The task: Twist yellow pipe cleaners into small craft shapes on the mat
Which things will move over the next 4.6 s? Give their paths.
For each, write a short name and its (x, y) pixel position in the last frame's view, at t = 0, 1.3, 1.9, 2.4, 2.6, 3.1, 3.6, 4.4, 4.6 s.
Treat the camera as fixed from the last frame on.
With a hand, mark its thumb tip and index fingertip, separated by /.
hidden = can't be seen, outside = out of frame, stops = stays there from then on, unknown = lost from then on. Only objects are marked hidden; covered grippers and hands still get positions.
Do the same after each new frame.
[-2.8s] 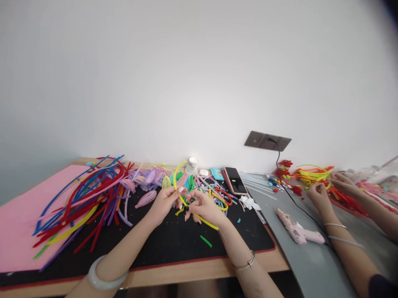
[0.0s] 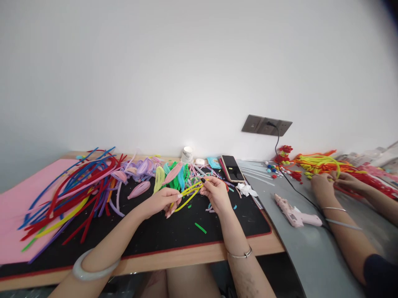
short twisted yellow pipe cleaner: (188, 199) (186, 195) (183, 195) (181, 192) (181, 194) (182, 191) (171, 208) (172, 207) (170, 211)
long yellow pipe cleaner: (185, 191) (168, 174) (158, 184) (150, 190) stops
left hand: (184, 196)/(177, 204) (171, 176)/(168, 187) (154, 172)/(154, 166) (174, 186)/(166, 197) (180, 197)/(174, 203) (178, 195)/(175, 198) (180, 201)/(174, 209) (181, 196)/(179, 200) (180, 201)/(179, 205)
right hand: (203, 181)/(204, 179) (206, 179)/(208, 179) (192, 193)/(188, 192) (193, 191)/(188, 190) (192, 191)/(187, 190) (193, 195)/(192, 197) (188, 199)/(186, 201) (185, 195)/(185, 203) (182, 202)/(186, 204)

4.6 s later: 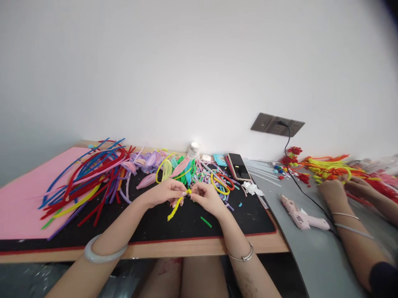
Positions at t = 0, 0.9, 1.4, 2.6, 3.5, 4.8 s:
short twisted yellow pipe cleaner: (178, 203) (187, 203) (186, 206) (185, 208) (186, 208) (180, 209)

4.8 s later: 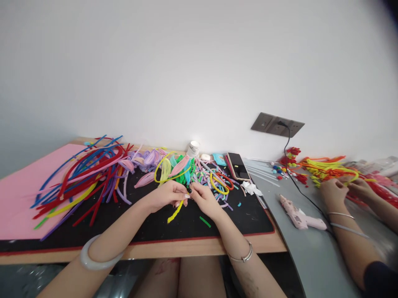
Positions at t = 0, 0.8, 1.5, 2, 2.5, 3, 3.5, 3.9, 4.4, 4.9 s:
short twisted yellow pipe cleaner: (178, 209) (176, 203) (177, 211) (185, 205) (176, 212) (188, 202) (180, 218) (189, 202) (184, 207) (186, 203)
left hand: (190, 197)/(187, 202) (189, 194)/(186, 201) (190, 203)/(187, 210) (194, 193)/(190, 203) (190, 205)/(184, 215) (197, 194)/(192, 204) (187, 219)/(178, 231) (196, 197)/(191, 206) (194, 204)/(185, 213) (192, 198)/(189, 208)
right hand: (189, 190)/(195, 198) (192, 189)/(198, 198) (190, 194)/(198, 202) (192, 187)/(194, 198) (188, 199)/(197, 205) (192, 182)/(196, 193) (189, 208)/(198, 211) (191, 186)/(197, 195) (190, 193)/(198, 200) (191, 193)/(196, 202)

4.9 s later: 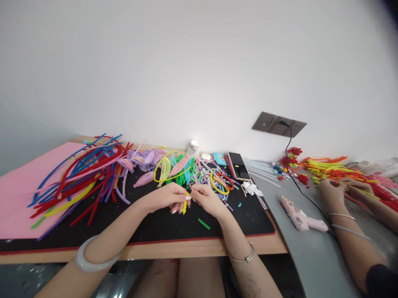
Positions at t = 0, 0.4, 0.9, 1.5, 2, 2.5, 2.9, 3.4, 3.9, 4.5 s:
short twisted yellow pipe cleaner: (185, 204) (188, 193) (185, 208) (188, 198) (186, 182) (186, 197) (185, 200) (189, 193) (189, 184) (190, 187)
left hand: (192, 198)/(188, 208) (191, 187)/(186, 196) (192, 203)/(183, 211) (193, 193)/(187, 194) (187, 186)/(187, 186) (188, 200)/(186, 205) (186, 202)/(184, 206) (192, 194)/(189, 196) (190, 186)/(188, 187) (192, 188)/(189, 191)
right hand: (191, 193)/(196, 202) (193, 183)/(195, 195) (193, 199)/(196, 203) (191, 187)/(195, 194) (192, 190)/(194, 198) (190, 194)/(194, 200) (188, 196)/(189, 204) (194, 189)/(195, 198) (191, 188)/(193, 189) (195, 188)/(196, 186)

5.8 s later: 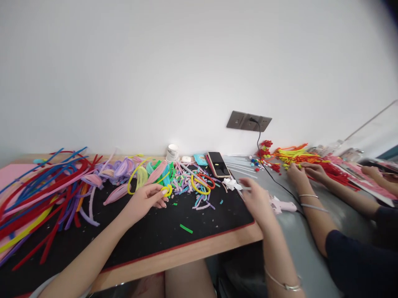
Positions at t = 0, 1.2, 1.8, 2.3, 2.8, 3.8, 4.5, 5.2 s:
short twisted yellow pipe cleaner: (167, 190) (170, 191) (182, 189) (179, 188) (180, 190) (169, 177) stops
pink hot glue gun: (276, 204) (272, 191) (201, 176) (200, 174) (201, 177) (192, 180) stops
left hand: (169, 192)/(166, 195) (172, 192)/(169, 196) (182, 190)/(181, 189) (181, 184)/(177, 183) (179, 192)/(178, 190) (167, 181)/(165, 179) stops
right hand: (244, 191)/(238, 181) (273, 201)/(267, 189) (191, 186)/(192, 177) (190, 183)/(189, 176) (192, 182)/(191, 177) (188, 189)/(183, 179) (188, 189)/(184, 180) unknown

